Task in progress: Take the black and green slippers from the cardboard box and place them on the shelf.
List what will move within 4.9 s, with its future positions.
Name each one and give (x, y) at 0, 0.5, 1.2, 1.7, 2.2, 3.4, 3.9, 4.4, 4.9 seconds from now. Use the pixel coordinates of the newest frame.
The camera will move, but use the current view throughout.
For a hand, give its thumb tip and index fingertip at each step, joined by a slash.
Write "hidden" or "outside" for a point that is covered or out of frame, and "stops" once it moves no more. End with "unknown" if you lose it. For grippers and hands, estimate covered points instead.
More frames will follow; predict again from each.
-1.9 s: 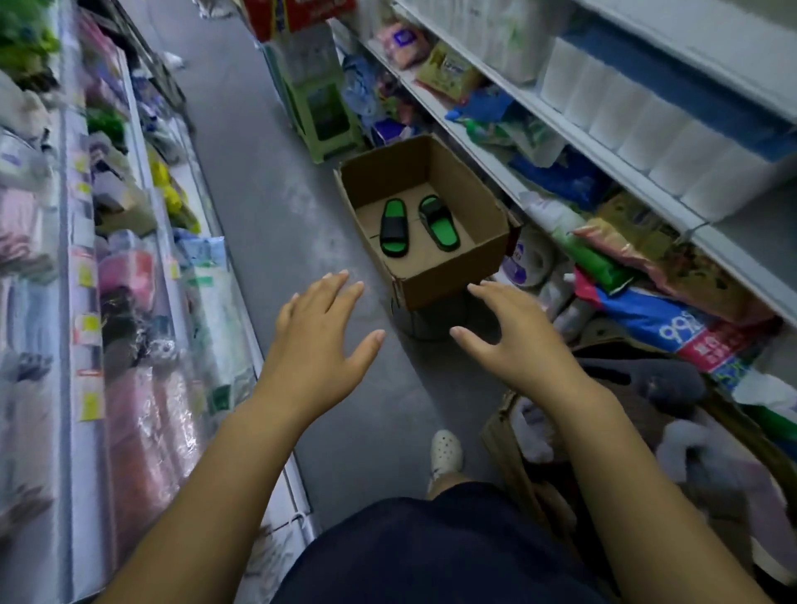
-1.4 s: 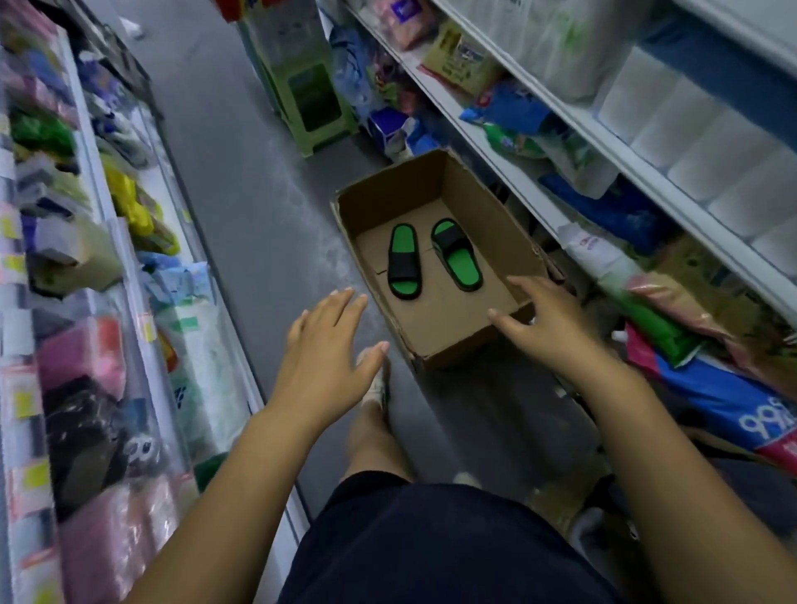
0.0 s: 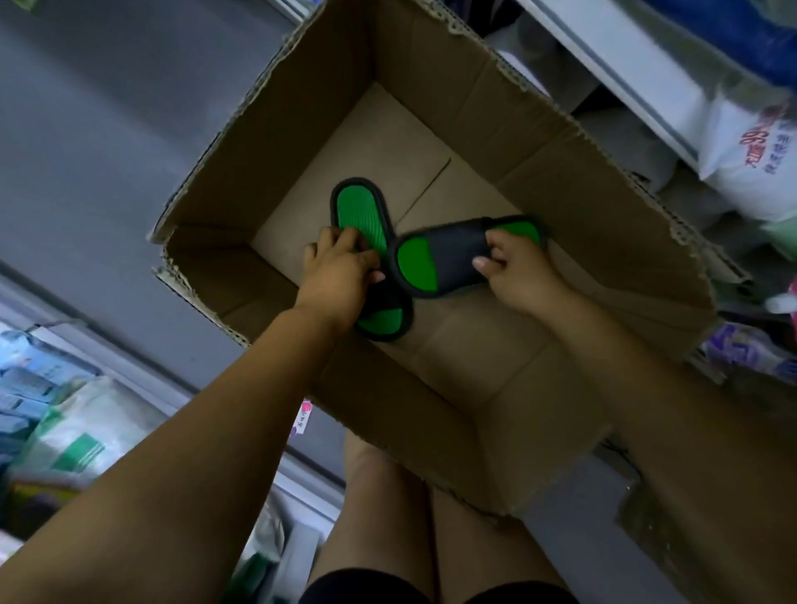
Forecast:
black and green slipper: (371, 255) (389, 251) (395, 268) (498, 416) hidden hidden hidden hidden hidden
black and green slipper: (466, 254) (483, 289) (479, 297) (654, 476) hidden hidden hidden hidden hidden
left hand: (381, 269)/(377, 264) (412, 281)/(364, 243) (421, 289)/(382, 278) (533, 483)/(484, 376) unknown
right hand: (478, 261)/(486, 235) (471, 327)/(524, 302) (461, 301)/(491, 305) (702, 571)/(659, 458) unknown

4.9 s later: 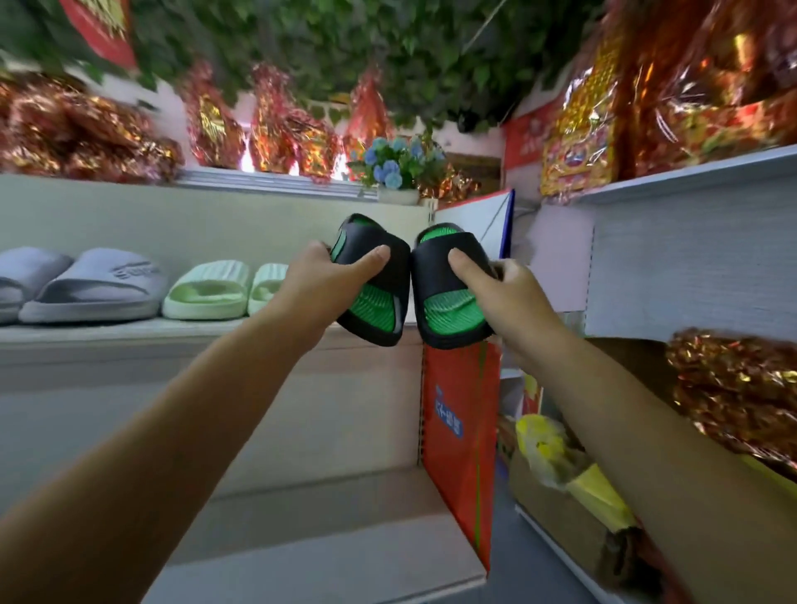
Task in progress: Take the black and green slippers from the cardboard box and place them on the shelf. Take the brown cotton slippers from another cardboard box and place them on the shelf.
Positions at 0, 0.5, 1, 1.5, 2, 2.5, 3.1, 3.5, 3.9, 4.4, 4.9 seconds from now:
black and green slipper: (371, 279) (389, 293) (378, 287) (381, 285) (419, 293) hidden hidden hidden hidden hidden hidden
black and green slipper: (451, 285) (431, 292) (418, 286) (415, 285) (463, 293) hidden hidden hidden hidden hidden hidden
left hand: (387, 246)/(356, 257) (379, 247)/(362, 292) (382, 303)/(364, 289) (381, 298)/(359, 291) (398, 406)/(368, 370) outside unknown
right hand: (450, 249)/(466, 267) (441, 248)/(455, 288) (410, 273)/(421, 295) (401, 274)/(425, 298) (413, 384)/(410, 335) outside unknown

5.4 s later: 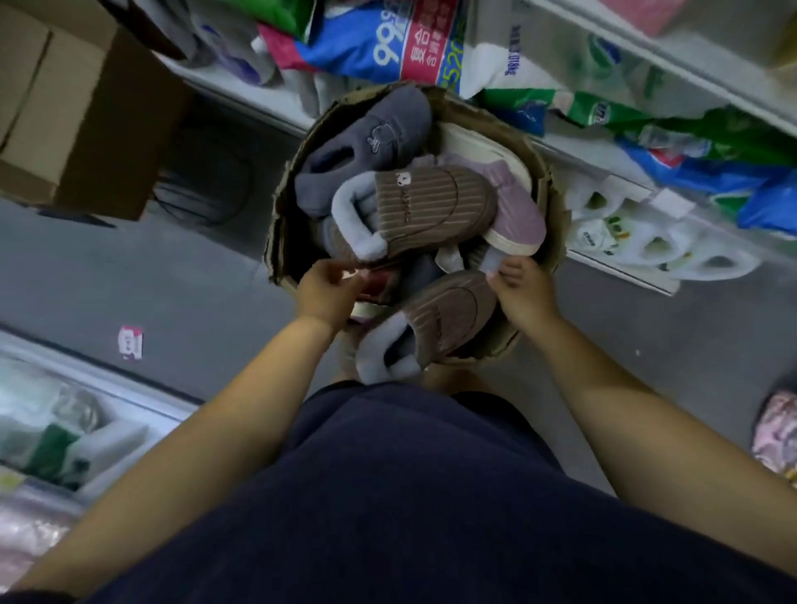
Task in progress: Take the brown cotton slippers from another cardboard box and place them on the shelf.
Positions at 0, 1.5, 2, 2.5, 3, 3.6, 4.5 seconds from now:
brown cotton slipper with bear: (426, 326) (362, 295) (350, 299) (312, 279) (643, 140) hidden outside
brown cotton slipper with bear: (413, 212) (430, 238) (411, 250) (402, 222) outside outside outside
left hand: (364, 273)/(349, 272) (332, 275)/(301, 284) (388, 321)/(377, 332) (332, 312)/(340, 319) (615, 271)/(569, 207) unknown
right hand: (487, 274)/(499, 268) (464, 295)/(464, 292) (427, 291)/(434, 286) (417, 284)/(417, 274) outside/(769, 255) outside outside

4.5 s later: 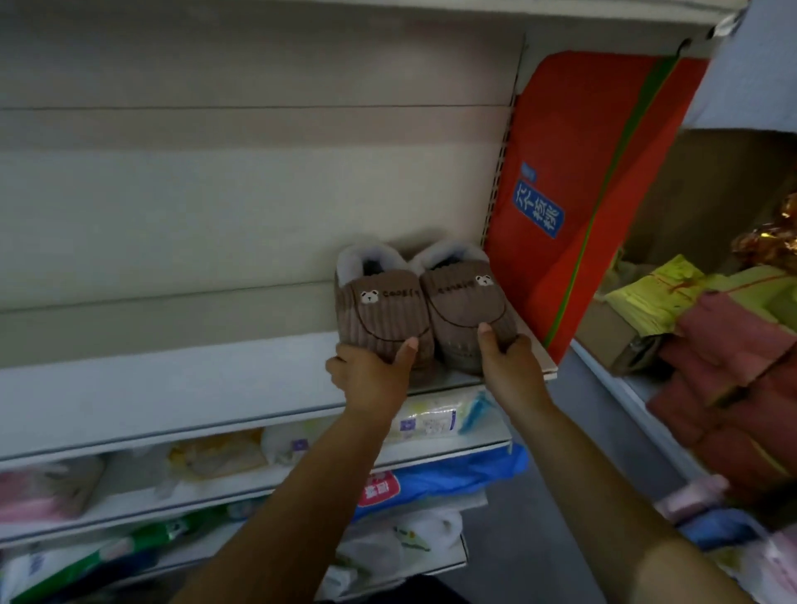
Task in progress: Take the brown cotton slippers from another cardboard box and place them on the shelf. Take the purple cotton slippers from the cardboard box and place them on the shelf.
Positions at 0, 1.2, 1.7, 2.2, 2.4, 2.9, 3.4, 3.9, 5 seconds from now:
left hand: (415, 342)/(344, 346) (362, 436)/(334, 398) outside outside outside outside outside outside outside
right hand: (475, 324)/(498, 343) (434, 402)/(432, 357) outside/(240, 601) outside outside outside outside outside outside/(91, 565)

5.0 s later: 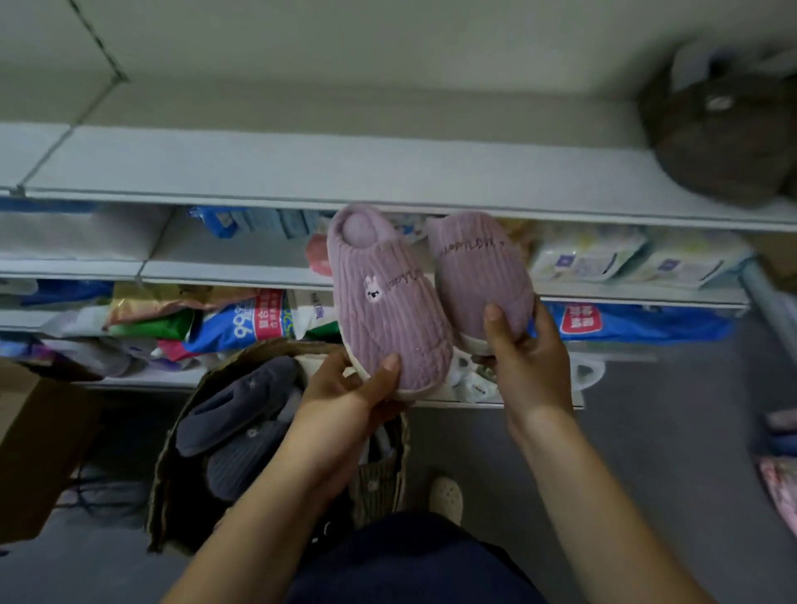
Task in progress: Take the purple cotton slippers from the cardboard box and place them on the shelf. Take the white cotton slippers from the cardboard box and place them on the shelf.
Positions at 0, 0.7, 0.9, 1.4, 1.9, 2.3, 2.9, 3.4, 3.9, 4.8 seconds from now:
purple cotton slipper: (483, 280) (581, 213) (636, 176) (636, 136) (642, 115) (645, 114) (622, 128) hidden hidden hidden
purple cotton slipper: (389, 303) (488, 203) (517, 148) (539, 136) (551, 107) (564, 113) (536, 123) hidden hidden hidden
black cat-face slipper: (314, 481) (314, 481) (314, 481) (314, 481) (314, 481) (314, 481) (314, 481) (314, 481) (307, 475) (197, 506)
brown ribbed cotton slipper: (379, 473) (379, 473) (379, 473) (379, 473) (379, 473) (379, 473) (379, 473) (379, 473) (379, 473) (327, 456)
left hand: (393, 364)/(388, 347) (476, 254)/(452, 249) (493, 213)/(469, 204) (534, 155)/(502, 166) (556, 171)/(516, 115) (555, 179)/(525, 143) (424, 258)/(423, 218) (190, 437)/(195, 398) (218, 554)/(207, 537) (163, 511)/(162, 519)
right hand: (488, 308)/(514, 286) (594, 219)/(581, 233) (651, 200)/(632, 214) (595, 181)/(618, 179) (595, 173)/(641, 126) (613, 175)/(648, 132) (495, 272)/(526, 230) (295, 446)/(320, 404) (290, 516)/(309, 476) (312, 443)/(322, 438)

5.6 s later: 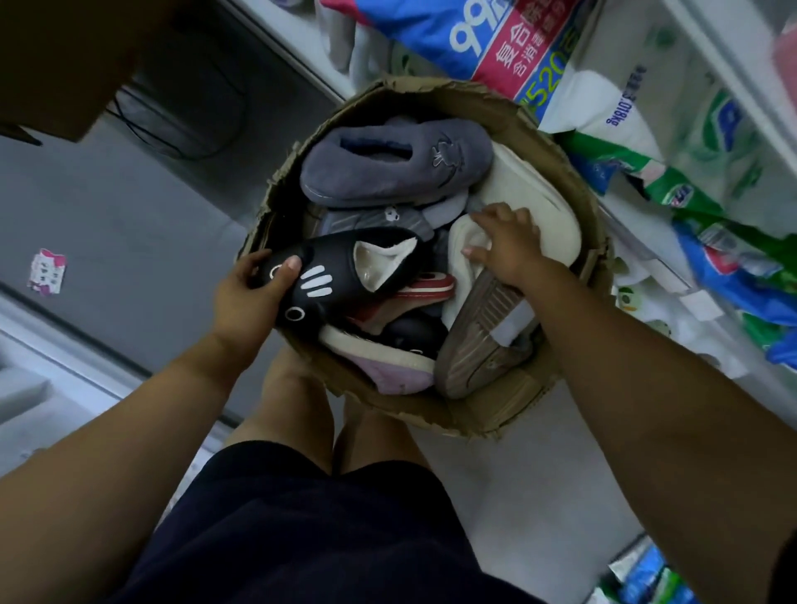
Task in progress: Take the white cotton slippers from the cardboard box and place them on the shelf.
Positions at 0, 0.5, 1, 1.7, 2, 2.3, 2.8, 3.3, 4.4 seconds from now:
black cat-face slipper: (339, 274) (338, 276) (445, 323) stops
white cotton slipper: (464, 264) (474, 288) (544, 247) (319, 245) (318, 244) (374, 284) (385, 299) (522, 364) (671, 406)
white cotton slipper: (533, 199) (533, 199) (527, 206) (519, 215) (524, 228) (558, 248) (479, 316) hidden (537, 270)
left hand: (298, 258)/(276, 253) (296, 262)/(281, 259) (476, 282)/(446, 208) (303, 249)/(298, 290) (303, 252)/(301, 265) (364, 297)/(353, 316) (386, 309)/(347, 334) (480, 338)/(493, 378) (530, 356)/(525, 353)
right hand: (463, 250)/(475, 216) (469, 269)/(488, 245) (702, 160)/(684, 175) (534, 261)/(548, 266) (544, 278)/(555, 283) (580, 300)/(596, 297) (431, 423)/(455, 387) (515, 406)/(510, 385) (666, 464)/(647, 412)

